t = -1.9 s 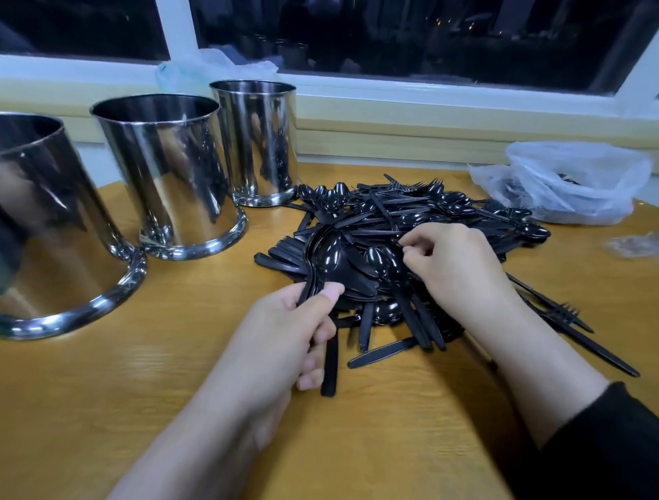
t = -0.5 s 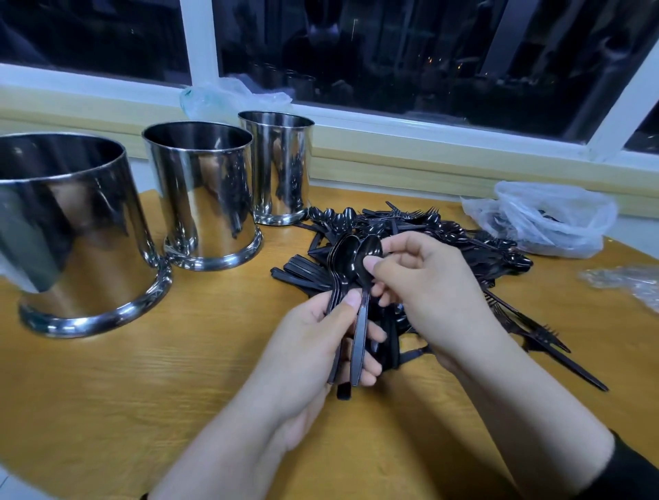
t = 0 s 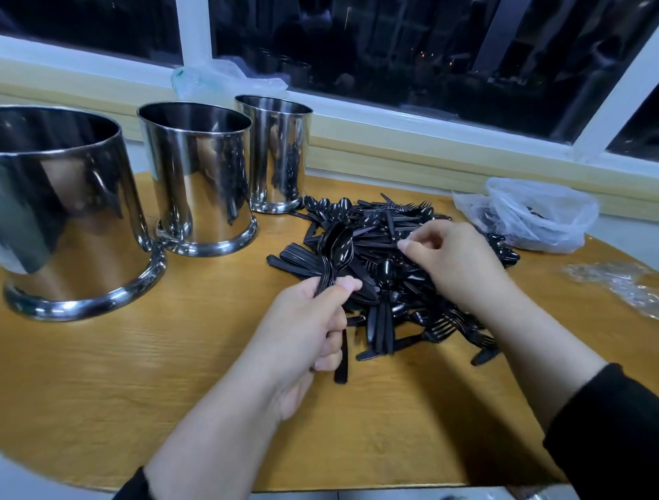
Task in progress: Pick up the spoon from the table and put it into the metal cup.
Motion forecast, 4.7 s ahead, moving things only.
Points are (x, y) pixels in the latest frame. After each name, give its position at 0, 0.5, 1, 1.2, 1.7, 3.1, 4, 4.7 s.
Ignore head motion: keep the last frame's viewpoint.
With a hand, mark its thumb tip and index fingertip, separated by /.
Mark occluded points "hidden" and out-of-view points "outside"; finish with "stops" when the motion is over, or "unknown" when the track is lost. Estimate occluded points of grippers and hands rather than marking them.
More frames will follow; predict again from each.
bunch of black plastic spoons: (329, 268) (322, 264) (303, 261) (299, 260) (306, 252) (308, 48) hidden hidden
bunch of black plastic knives: (301, 262) (301, 262) (301, 262) (301, 262) (301, 262) (301, 262) (301, 262) (320, 282)
black plastic spoon: (386, 301) (391, 303) (410, 288) (393, 275) (311, 242) hidden hidden hidden
left hand: (353, 280)/(361, 284) (342, 276)/(352, 281) (324, 268)/(336, 269) (324, 265)/(336, 272) (323, 251)/(343, 264) (300, 141)/(306, 133) (328, 184)/(340, 178) (316, 278)/(322, 251)
right hand: (401, 239)/(408, 247) (385, 270)/(389, 251) (408, 248)/(400, 246) (392, 227)/(388, 221) (328, 227)/(329, 210) (322, 20)/(320, 22) (392, 179)/(384, 185) (388, 301)/(373, 280)

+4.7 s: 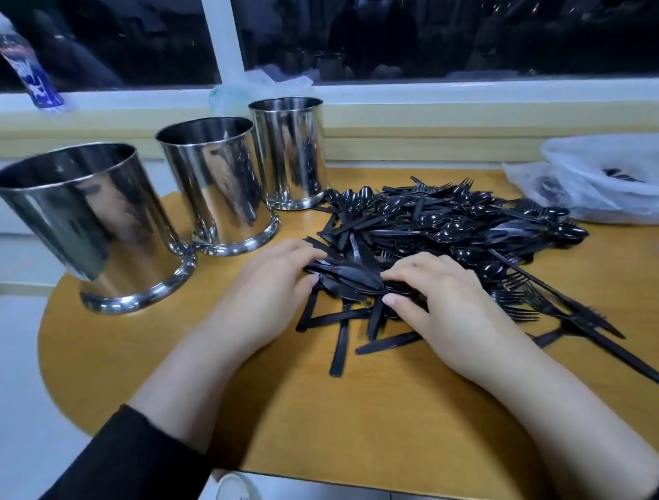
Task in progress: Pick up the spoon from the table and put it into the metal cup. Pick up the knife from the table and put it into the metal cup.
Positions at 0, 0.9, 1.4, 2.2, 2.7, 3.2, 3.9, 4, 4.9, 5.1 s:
bunch of black plastic knives: (335, 274) (347, 276) (366, 248) (374, 272) (371, 272) (379, 276) (379, 277) (380, 277) (386, 275) (389, 275)
left hand: (316, 271)/(325, 244) (344, 278)/(353, 268) (370, 257)/(354, 285) (385, 265)/(397, 286) (379, 263)/(390, 282) (382, 264)/(400, 293) (384, 266)/(397, 284) (379, 261)/(400, 285) (382, 265)/(396, 290) (387, 270)/(396, 296)
right hand: (386, 292)/(375, 270) (398, 262)/(376, 258) (423, 236)/(406, 236) (426, 232)/(393, 246) (423, 237)/(398, 251) (410, 243)/(407, 271) (409, 246)/(396, 263) (412, 243)/(401, 266) (410, 245)/(395, 257) (409, 241)/(398, 260)

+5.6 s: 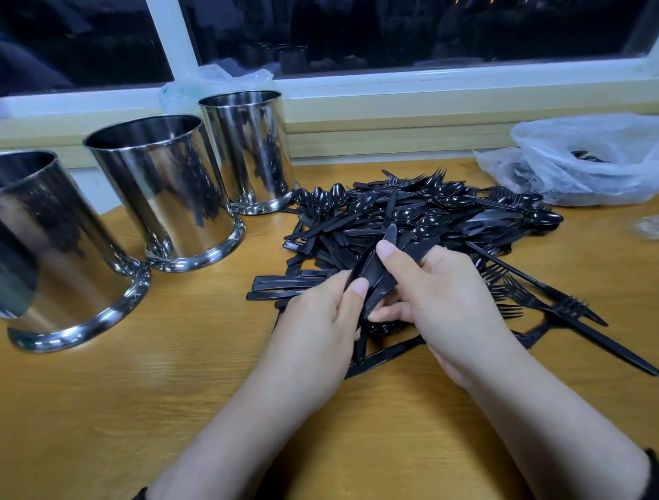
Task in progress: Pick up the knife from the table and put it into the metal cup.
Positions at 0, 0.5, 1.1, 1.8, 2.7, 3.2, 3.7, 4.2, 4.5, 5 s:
bunch of black plastic knives: (362, 289) (354, 296) (305, 285) (213, 281) (210, 277) (200, 276) (203, 254) (280, 276) (282, 268) (296, 290)
black plastic knife: (293, 282) (293, 282) (293, 282) (293, 282) (286, 295) (286, 302) (272, 300) (274, 294) (277, 245) (309, 254)
left hand: (362, 277)/(370, 319) (387, 315)/(395, 305) (353, 271)/(330, 295) (260, 269)/(229, 319) (235, 261)/(240, 287) (217, 256)/(236, 277) (216, 241)/(238, 267) (298, 266)/(308, 281) (309, 267)/(302, 288) (336, 285)/(316, 317)
right hand: (384, 243)/(365, 270) (396, 220)/(375, 223) (377, 241)/(353, 206) (383, 255)/(368, 268) (315, 294)/(302, 261) (329, 288)/(314, 279) (321, 283)/(303, 282) (314, 277)/(312, 287) (331, 253)/(325, 210) (369, 190)/(362, 147)

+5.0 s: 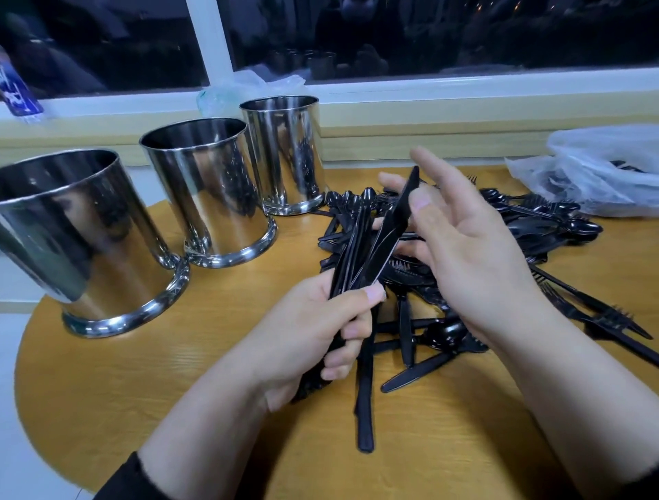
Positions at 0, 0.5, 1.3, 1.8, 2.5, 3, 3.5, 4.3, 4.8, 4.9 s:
bunch of black plastic knives: (342, 289) (279, 268) (276, 281) (273, 280) (283, 284) (307, 283) (332, 294) (276, 275) (276, 270) (286, 279)
black plastic knife: (366, 376) (366, 376) (375, 333) (371, 310) (383, 282) (313, 273) hidden hidden hidden hidden
black plastic knife: hidden hidden hidden hidden (380, 340) (380, 340) (380, 340) (351, 321) (345, 296) (342, 277)
left hand: (381, 286)/(361, 316) (311, 246)/(300, 269) (307, 264)/(287, 296) (306, 263)/(286, 297) (313, 261)/(318, 289) (332, 259)/(344, 278) (360, 282)/(342, 324) (308, 280)/(285, 300) (302, 259)/(291, 286) (316, 263)/(307, 294)
right hand: (417, 194)/(410, 153) (383, 236)/(373, 250) (351, 311)/(373, 317) (351, 301)/(371, 309) (379, 231)/(353, 251) (402, 215)/(399, 251) (397, 275)/(405, 292) (341, 311)/(360, 314) (339, 285)/(355, 306) (335, 272)/(352, 290)

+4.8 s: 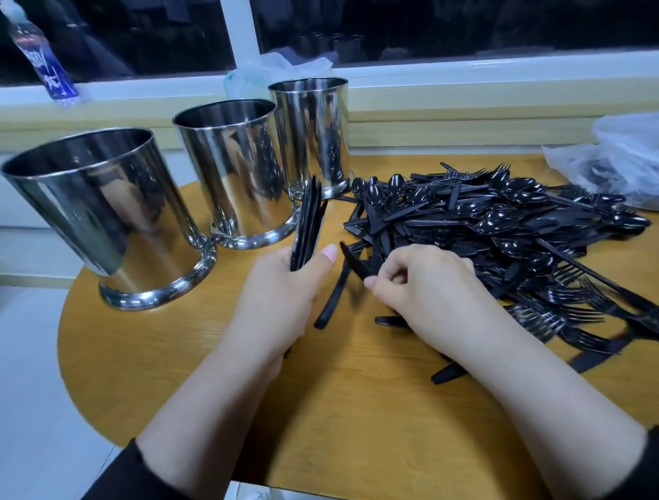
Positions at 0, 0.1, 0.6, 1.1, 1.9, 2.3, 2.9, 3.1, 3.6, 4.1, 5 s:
bunch of black plastic knives: (304, 253) (313, 261) (295, 249) (239, 242) (267, 256) (296, 271) (283, 271) (278, 265) (259, 241) (257, 250) (251, 250)
black plastic knife: (373, 280) (371, 261) (325, 289) hidden hidden hidden hidden hidden hidden hidden hidden
black plastic knife: (338, 286) (338, 286) (338, 286) (338, 286) (348, 276) (308, 276) (285, 271) hidden hidden hidden hidden
black plastic knife: hidden hidden hidden hidden hidden hidden (371, 246) (375, 253) (366, 229) (283, 234) hidden
left hand: (331, 242)/(317, 270) (345, 246)/(333, 277) (316, 226)/(325, 256) (261, 213)/(283, 224) (292, 235)/(305, 254) (330, 237)/(337, 267) (306, 241)/(312, 266) (305, 239)/(311, 262) (285, 226)/(308, 249) (286, 211)/(314, 250) (302, 255)/(295, 281)
right hand: (366, 270)/(382, 292) (364, 256)/(381, 275) (376, 235)/(375, 271) (335, 269)/(359, 281) (374, 290)/(393, 302) (323, 282)/(330, 298) (361, 270)/(394, 270) (380, 275)/(402, 280) (382, 223)/(388, 237) (277, 206)/(311, 227) (210, 202)/(260, 228)

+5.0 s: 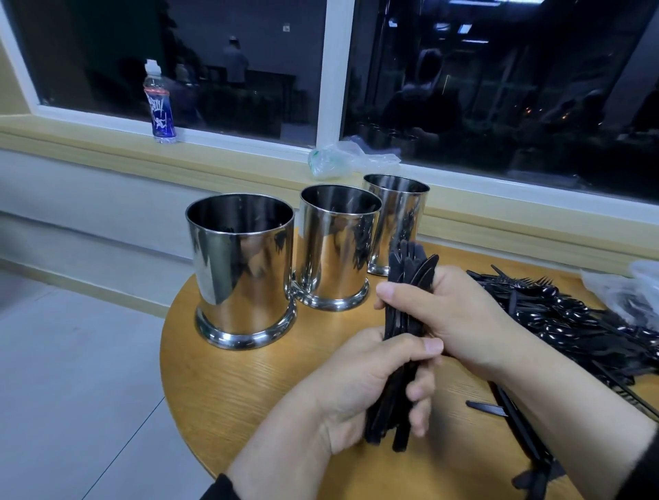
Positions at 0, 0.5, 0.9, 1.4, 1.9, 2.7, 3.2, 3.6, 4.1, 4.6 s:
bunch of black plastic knives: (402, 335) (364, 265) (385, 133) (335, 177) (337, 198) stops
black plastic spoon: hidden hidden hidden hidden hidden (539, 427) (535, 434) (546, 431) (600, 427) (549, 380)
left hand: (448, 350)/(436, 369) (386, 282)/(373, 301) (320, 238)/(332, 229) (329, 243)/(338, 236) (337, 247)/(349, 240) (521, 413)/(505, 394) (550, 446)/(533, 436) (551, 443)/(544, 448) (607, 416)/(617, 450) (547, 362)/(558, 409)
right hand: (373, 290)/(386, 310) (352, 221)/(357, 245) (382, 85)/(386, 121) (324, 180)/(345, 186) (351, 144)/(354, 170) (610, 408)/(593, 406) outside/(648, 420) outside outside (656, 423)/(646, 424)

